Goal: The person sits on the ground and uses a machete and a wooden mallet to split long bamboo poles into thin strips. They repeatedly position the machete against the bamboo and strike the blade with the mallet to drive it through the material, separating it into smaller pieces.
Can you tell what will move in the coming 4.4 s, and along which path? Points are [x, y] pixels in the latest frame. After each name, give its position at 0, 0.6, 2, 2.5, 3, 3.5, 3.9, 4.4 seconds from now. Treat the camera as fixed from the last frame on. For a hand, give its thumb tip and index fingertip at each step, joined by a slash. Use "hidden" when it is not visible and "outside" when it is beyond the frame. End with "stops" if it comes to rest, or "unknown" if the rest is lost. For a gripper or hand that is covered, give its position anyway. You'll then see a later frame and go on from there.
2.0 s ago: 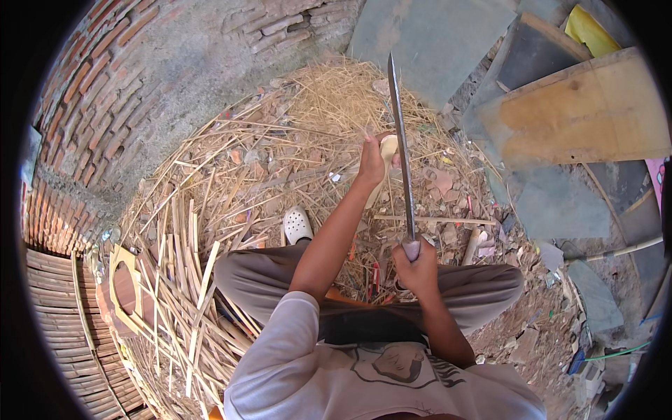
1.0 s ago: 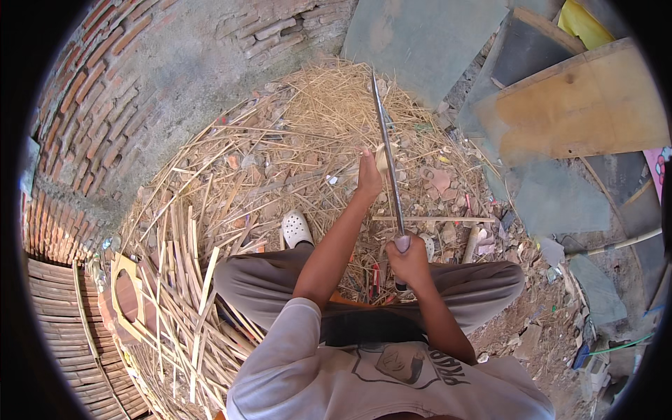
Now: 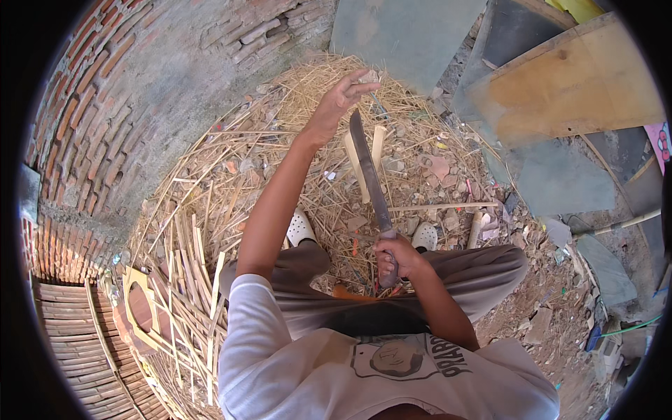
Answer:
machete with pale purple handle: [374, 189] [369, 211] [371, 204] [371, 208] [374, 201] [373, 197] [377, 200] [377, 223]
split bamboo slat: [365, 163] [362, 166] [364, 163] [361, 151] [372, 148] [371, 147] [371, 148] [364, 150]
left hand: [355, 88]/[367, 70] [377, 130]/[380, 121] [333, 106]/[368, 109] [348, 101]/[380, 108] [363, 103]/[388, 103] [381, 115]/[383, 112] [382, 116]/[384, 116] [371, 117]/[375, 117]
right hand: [376, 245]/[379, 247] [370, 245]/[373, 245] [369, 240]/[372, 241] [368, 235]/[370, 237] [366, 234]/[367, 234] [367, 228]/[370, 231] [373, 226]/[378, 230] [376, 240]/[378, 245]

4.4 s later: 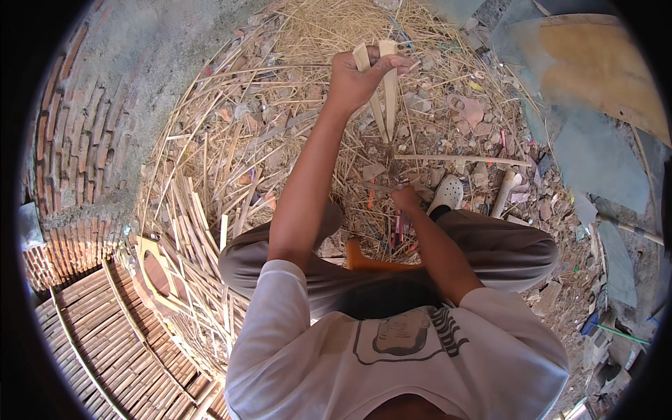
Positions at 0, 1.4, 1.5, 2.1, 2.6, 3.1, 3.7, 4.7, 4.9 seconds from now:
machete with pale purple handle: [396, 173] [395, 170] [393, 164] [400, 170] [405, 174] [419, 164] [472, 163] [462, 133] [456, 135]
split bamboo slat: [382, 92] [356, 68] [352, 65] [285, 13] [105, 209] [226, 290] stops
thin bamboo strip: [462, 157] [462, 157] [462, 157] [462, 157] [462, 157] [462, 157] [472, 161] [259, 130] [144, 198]
left hand: [395, 59]/[400, 59] [341, 4]/outside [342, 11]/[333, 8] unknown
right hand: [394, 193]/[396, 199] [390, 195]/[392, 200] [385, 189]/[388, 194] [396, 204]/[395, 207] [401, 206]/[405, 207] [410, 196]/[415, 198] [473, 210]/[479, 211] [453, 198]/[463, 194] [447, 197]/[457, 194]

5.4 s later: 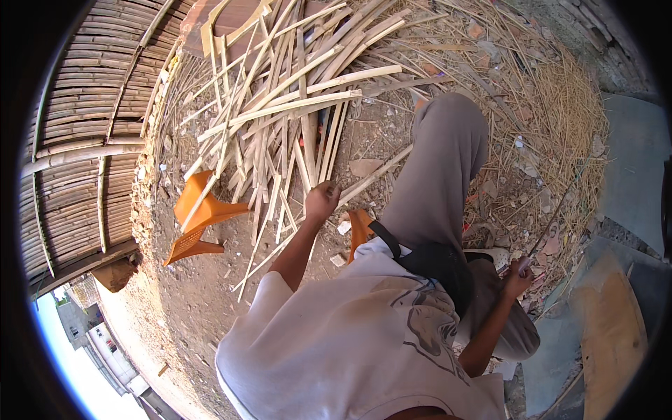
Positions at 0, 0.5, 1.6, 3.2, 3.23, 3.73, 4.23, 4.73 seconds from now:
machete with pale purple handle: [540, 238] [530, 235] [530, 237] [538, 228] [539, 227] [555, 268] [550, 283] [557, 285]
thick hollow bamboo pole: [308, 131] [308, 132] [305, 139] hidden hidden hidden [604, 322] [627, 308]
left hand: [337, 187]/[333, 187] [323, 189]/[314, 187] [300, 224]/[280, 227] unknown
right hand: [515, 259]/[520, 262] [505, 259]/[511, 263] [503, 258]/[504, 259] [510, 244]/[510, 245] [512, 245]/[512, 245] [518, 270]/[518, 274] [518, 278]/[517, 281] [523, 284]/[522, 287]

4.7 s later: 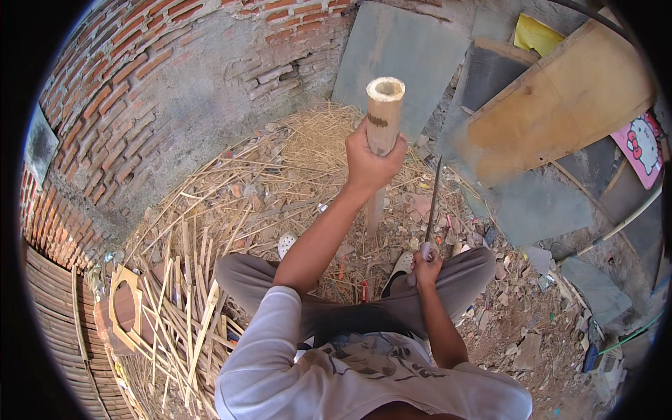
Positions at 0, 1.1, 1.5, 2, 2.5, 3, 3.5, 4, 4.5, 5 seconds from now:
machete with pale purple handle: [432, 213] [426, 227] [465, 182] [467, 123] [455, 122] [445, 137] [568, 83] [457, 142] [447, 130] [454, 143]
thick hollow bamboo pole: [379, 157] [371, 151] [380, 141] [388, 154] [388, 156] [389, 162] [387, 163] [394, 162] stops
left hand: [401, 137]/[393, 128] [395, 76]/[378, 75] [403, 110]/[395, 112] [414, 126]/[408, 121] [415, 134]/[411, 130] [416, 139]/[411, 135] [413, 140]/[408, 137] [373, 47]/[322, 1] [458, 74]/[441, 38] [347, 37]/[349, 34]
right hand: [417, 250]/[420, 252] [414, 254]/[416, 256] [445, 235]/[448, 236] [475, 189]/[480, 189] [468, 203]/[472, 203] [456, 211]/[467, 214] [510, 154]/[516, 153] [485, 220]/[488, 211] [489, 205]/[487, 193] [486, 220]/[488, 213]

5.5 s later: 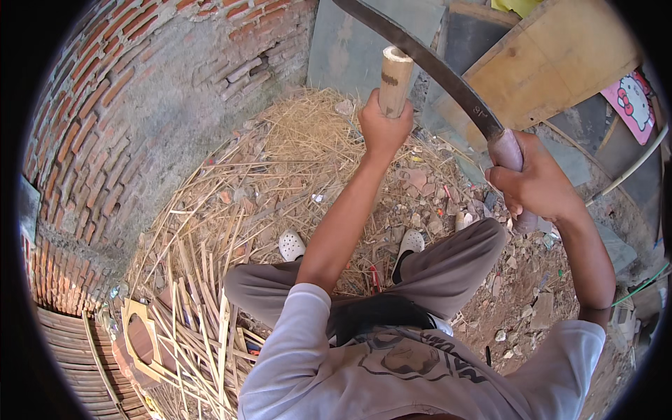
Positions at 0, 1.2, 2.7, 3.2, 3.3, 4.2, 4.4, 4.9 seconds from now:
machete with pale purple handle: [462, 94] [496, 83] [344, 112] [295, 105] [278, 111] [287, 71] [286, 75] [293, 78]
thick hollow bamboo pole: [386, 126] [387, 122] [346, 152] [346, 152] [346, 152] [361, 142] [360, 141] [355, 145]
bamboo stick mallet: [460, 222] [460, 222] hidden hidden hidden [495, 252] [516, 217] [506, 179]
left hand: [406, 100]/[395, 97] [407, 99]/[391, 95] [379, 227]/[329, 179] [256, 205]/[254, 202] [240, 193]/[232, 194] [242, 136]/[219, 142] [240, 136]/[218, 142] [250, 136]/[227, 147]
right hand: [495, 173]/[494, 162] [524, 158]/[524, 133] [337, 169]/[337, 180] [499, 197]/[500, 196] [487, 253]/[492, 256] [497, 289]/[490, 289] [516, 292]/[501, 287] [523, 298]/[488, 293]

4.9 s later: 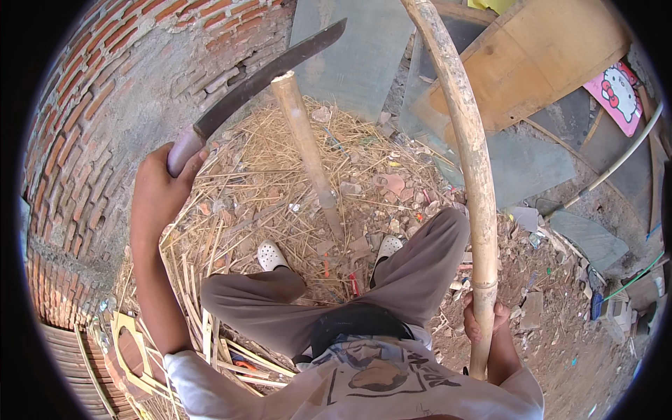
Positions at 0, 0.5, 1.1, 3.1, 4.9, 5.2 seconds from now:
machete with pale purple handle: [244, 92] [230, 98] [254, 94] [244, 96] [278, 115] [301, 112]
thick hollow bamboo pole: [311, 155] [294, 161] [306, 159] [301, 169] stops
bamboo stick mallet: [478, 178] [452, 175] [619, 147] [533, 136] [512, 152] hidden
left hand: [204, 154]/[185, 165] [192, 161]/[178, 170] [219, 150]/[195, 159] [219, 135]/[191, 141] [264, 151]/[236, 163] [280, 151]/[253, 161]
right hand: [501, 302]/[463, 299] [467, 323]/[447, 295] [577, 219]/[587, 198] [527, 222]/[528, 199] [524, 184]/[525, 179] unknown

